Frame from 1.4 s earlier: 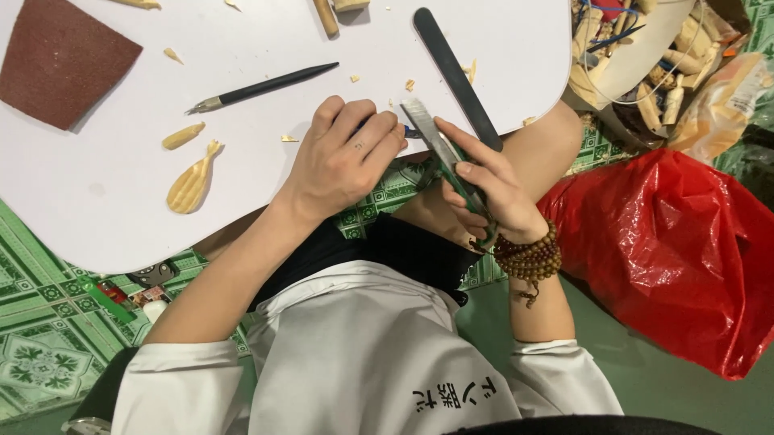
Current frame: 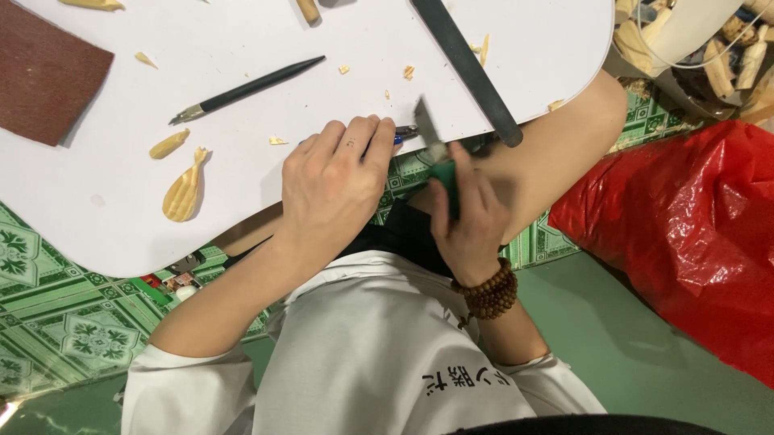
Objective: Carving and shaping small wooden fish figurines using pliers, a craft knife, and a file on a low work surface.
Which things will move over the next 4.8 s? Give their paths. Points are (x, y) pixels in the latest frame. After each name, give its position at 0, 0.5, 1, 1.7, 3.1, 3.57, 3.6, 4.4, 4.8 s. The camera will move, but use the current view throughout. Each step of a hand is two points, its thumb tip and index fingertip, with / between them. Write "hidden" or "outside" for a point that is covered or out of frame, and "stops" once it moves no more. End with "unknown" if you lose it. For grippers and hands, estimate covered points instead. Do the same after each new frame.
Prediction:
blue-handled cutting pliers: (389, 137) (369, 177) (298, 207) (353, 232) (264, 257) (261, 246) (265, 245) (278, 245) (278, 271)
green-handled utility knife: (444, 169) (459, 225) (458, 222) (477, 226) (408, 283) (406, 261) (406, 262) (424, 262) (447, 290)
left hand: (392, 142)/(386, 129) (385, 182)/(373, 163) (316, 220)/(327, 197) (389, 252)/(397, 222) (295, 257)/(244, 229) (340, 264)/(267, 229) (342, 258)/(271, 224) (322, 259)/(282, 211) (340, 300)/(290, 259)
right hand: (435, 178)/(450, 141) (468, 243)/(451, 192) (435, 235)/(425, 210) (472, 230)/(458, 206) (388, 280)/(403, 211) (389, 259)/(400, 201) (389, 257)/(399, 199) (395, 285)/(400, 215) (433, 308)/(419, 249)

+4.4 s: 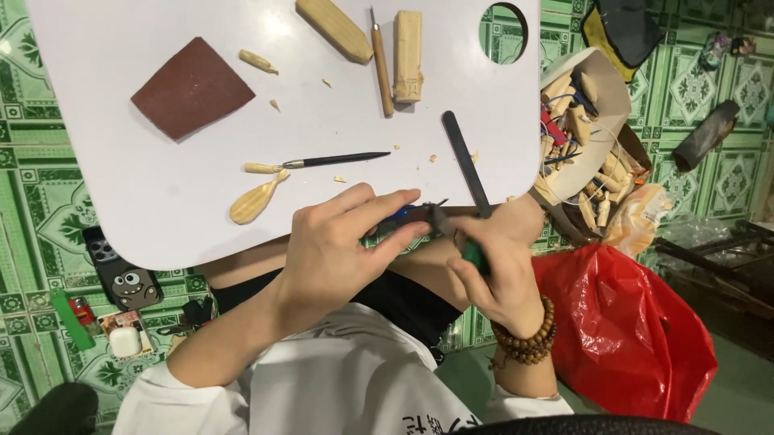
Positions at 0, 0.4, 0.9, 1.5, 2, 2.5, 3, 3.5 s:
blue-handled cutting pliers: (400, 215) (404, 227) (410, 223) (410, 220) (412, 222) (403, 220) (421, 210) (430, 237)
green-handled utility knife: (469, 250) (485, 266) (485, 263) (476, 254) (472, 255) (458, 242) (514, 245) (460, 253)
left hand: (425, 227)/(414, 193) (444, 246)/(413, 221) (459, 236)/(387, 236) (452, 228)/(384, 234) (448, 237)/(384, 232) (424, 232)/(382, 228) (426, 234)/(433, 210) (449, 245)/(462, 225)
right hand: (453, 261)/(451, 224) (479, 274)/(464, 244) (484, 270)/(481, 260) (479, 262)/(477, 256) (470, 261)/(473, 255) (462, 239)/(454, 243) (486, 230)/(479, 229) (439, 257)/(431, 254)

